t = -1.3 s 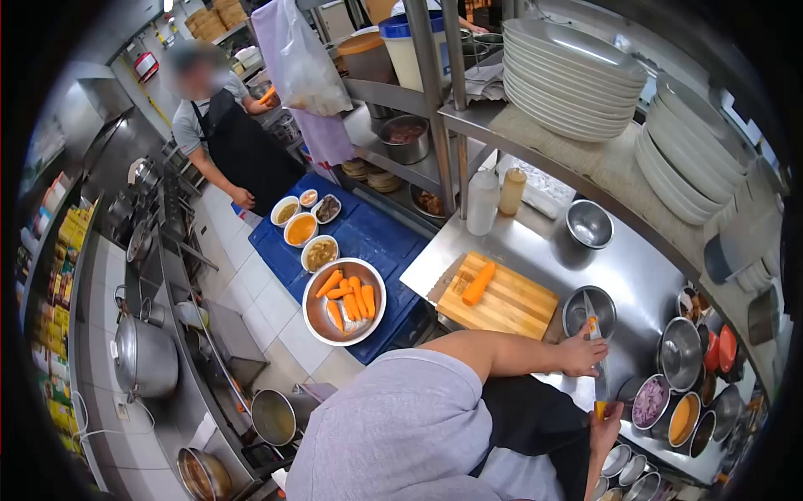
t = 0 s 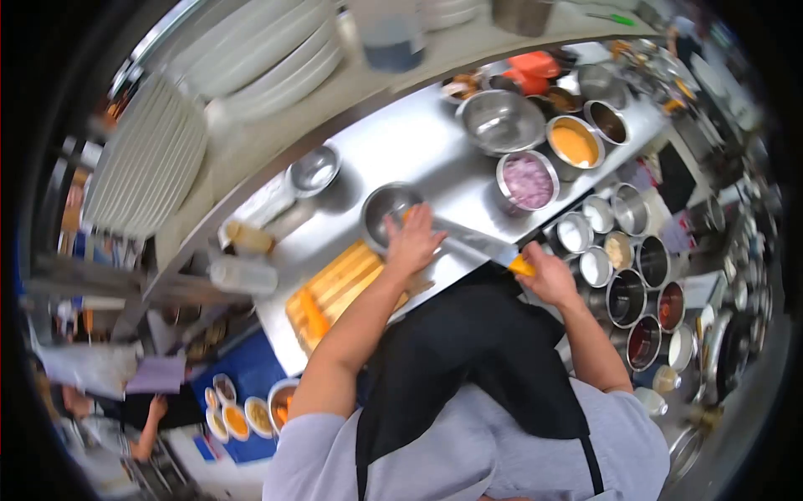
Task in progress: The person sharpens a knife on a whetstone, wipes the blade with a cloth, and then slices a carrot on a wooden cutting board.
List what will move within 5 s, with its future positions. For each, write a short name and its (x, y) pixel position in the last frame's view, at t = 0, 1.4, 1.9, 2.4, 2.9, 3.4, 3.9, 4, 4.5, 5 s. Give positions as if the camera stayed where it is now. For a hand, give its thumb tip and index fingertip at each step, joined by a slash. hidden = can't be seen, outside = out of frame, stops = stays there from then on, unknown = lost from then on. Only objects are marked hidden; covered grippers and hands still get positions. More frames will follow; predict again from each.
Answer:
chef's knife with yellow handle: (479, 244) (459, 185) stops
left hand: (441, 236)/(425, 209) (468, 238)/(451, 214) unknown
right hand: (520, 278)/(529, 256) (695, 92)/(700, 86) unknown

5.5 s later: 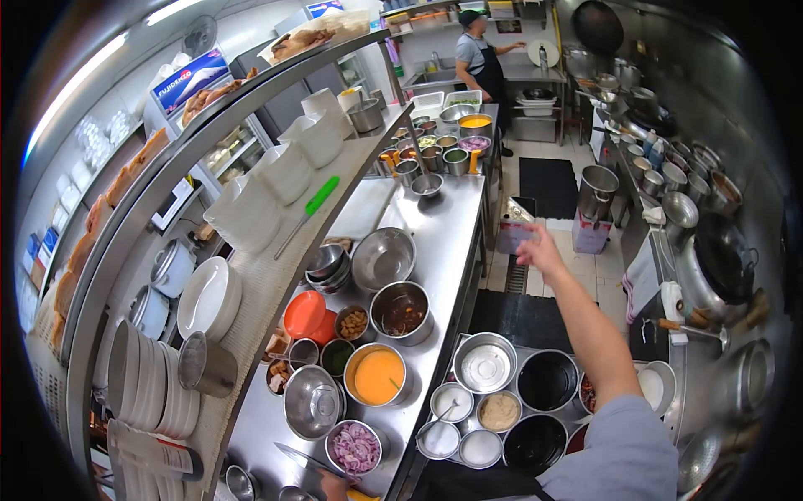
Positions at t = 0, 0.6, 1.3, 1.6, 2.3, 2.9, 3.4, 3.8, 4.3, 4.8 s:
left hand: (360, 482)/(311, 470) (360, 482)/(311, 466) (361, 481)/(311, 466) (356, 479)/(307, 460) (359, 481)/(323, 459) (363, 480)/(328, 452) (359, 484)/(324, 454) (357, 478)/(320, 455) (358, 476)/(332, 459) (358, 481)/(312, 464)
right hand: (521, 244)/(523, 228) (568, 274)/(569, 258) (561, 284)/(567, 266) (556, 298)/(563, 278) (525, 335)/(531, 312) (496, 347)/(490, 337) (493, 349)/(487, 342) (509, 354)/(503, 348) (497, 353)/(494, 349) (497, 377)/(494, 374)

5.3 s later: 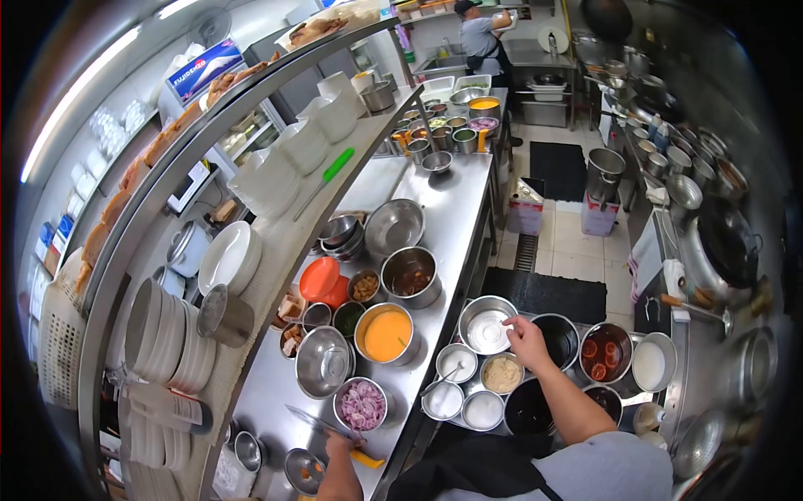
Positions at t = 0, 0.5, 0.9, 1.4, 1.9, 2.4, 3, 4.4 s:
right hand: (509, 332)/(506, 326) (498, 333)/(493, 326) (464, 338)/(459, 330) (444, 350)/(438, 350) (434, 350)/(428, 348) (462, 347)/(458, 339) (441, 355)/(435, 355) (431, 449)/(421, 446)

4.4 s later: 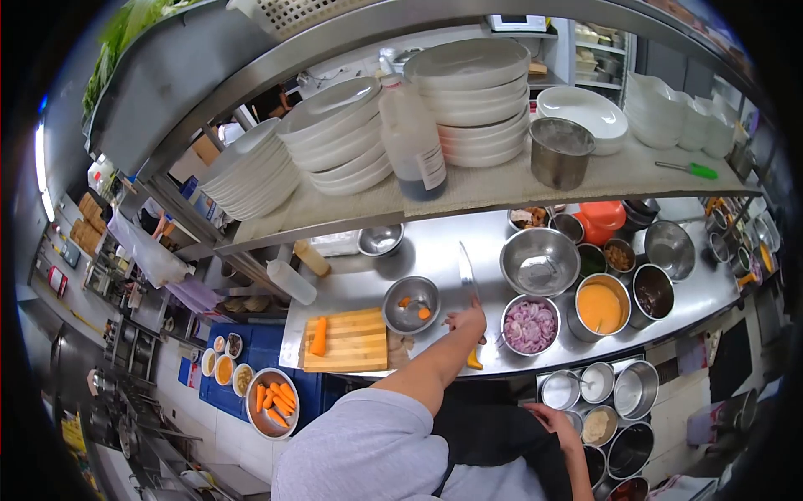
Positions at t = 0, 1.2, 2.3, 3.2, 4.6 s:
right hand: (531, 418)/(527, 406) outside unknown

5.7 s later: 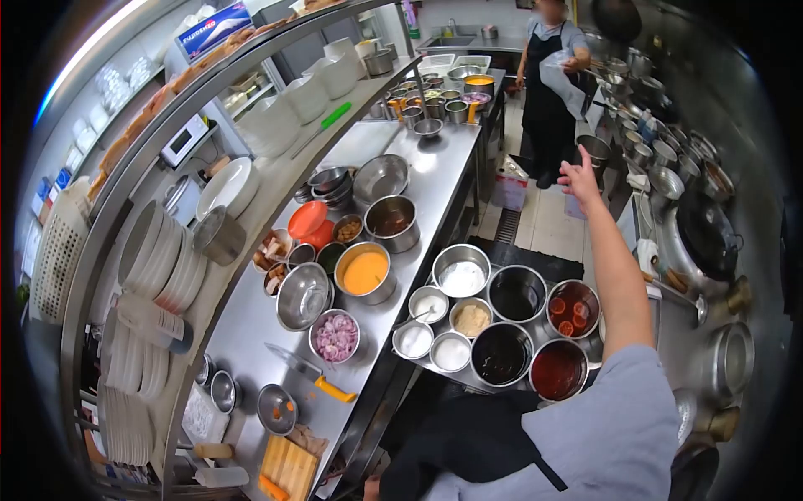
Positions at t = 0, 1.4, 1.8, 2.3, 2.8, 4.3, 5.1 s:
translucent plastic bag: (563, 81) (563, 81) (496, 161) (335, 478) outside outside outside
left hand: (387, 474)/(379, 470) (371, 488)/(365, 478) (387, 428)/(381, 416) (342, 492)/(339, 461) outside outside outside
right hand: (561, 161)/(579, 147) (560, 136)/(571, 126) (489, 218)/(487, 220) (391, 471)/(391, 471) outside/(387, 497) (383, 474)/(374, 474) (286, 475)/(278, 465)

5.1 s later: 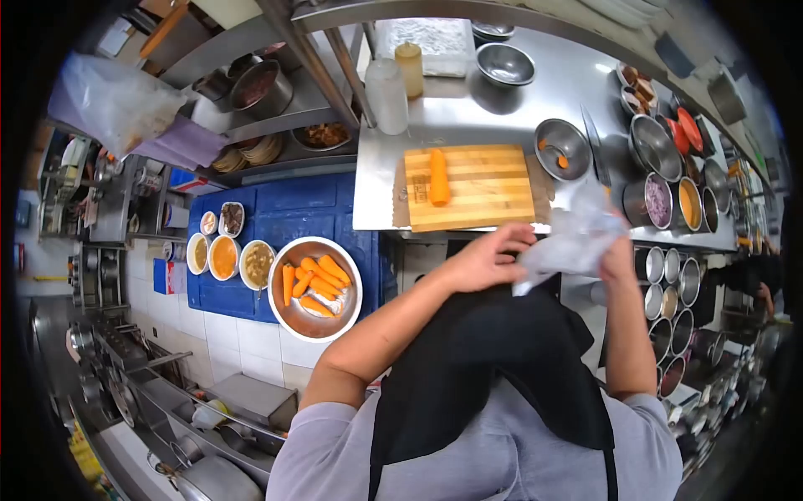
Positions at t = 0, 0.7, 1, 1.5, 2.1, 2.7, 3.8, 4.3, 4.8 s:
chef's knife with yellow handle: (600, 165) (600, 165) (600, 165) (600, 165) (600, 165) (600, 165) (622, 184) (548, 197) (522, 201)
translucent plastic bag: (571, 240) (556, 287) (551, 277) (560, 262) (529, 252) hidden (523, 282) stops
large peeled carrot: (439, 178) (439, 178) (439, 178) (439, 178) (439, 178) (439, 178) (455, 170) (475, 188) (468, 184)
left hand: (523, 273)/(528, 237) (553, 263)/(557, 261) (572, 256)/(573, 252) (554, 257)/(548, 250) (522, 256)/(521, 248) (533, 258)/(535, 252) (461, 178)/(442, 156) (479, 193)/(474, 177) (474, 188)/(474, 173)
right hand: (590, 230)/(591, 212) (549, 308)/(538, 290) (541, 274)/(530, 274) (554, 263)/(548, 264) (554, 264)/(540, 257) (521, 269)/(512, 276) (618, 214)/(621, 203) (572, 220)/(567, 208) (561, 232)/(558, 224)

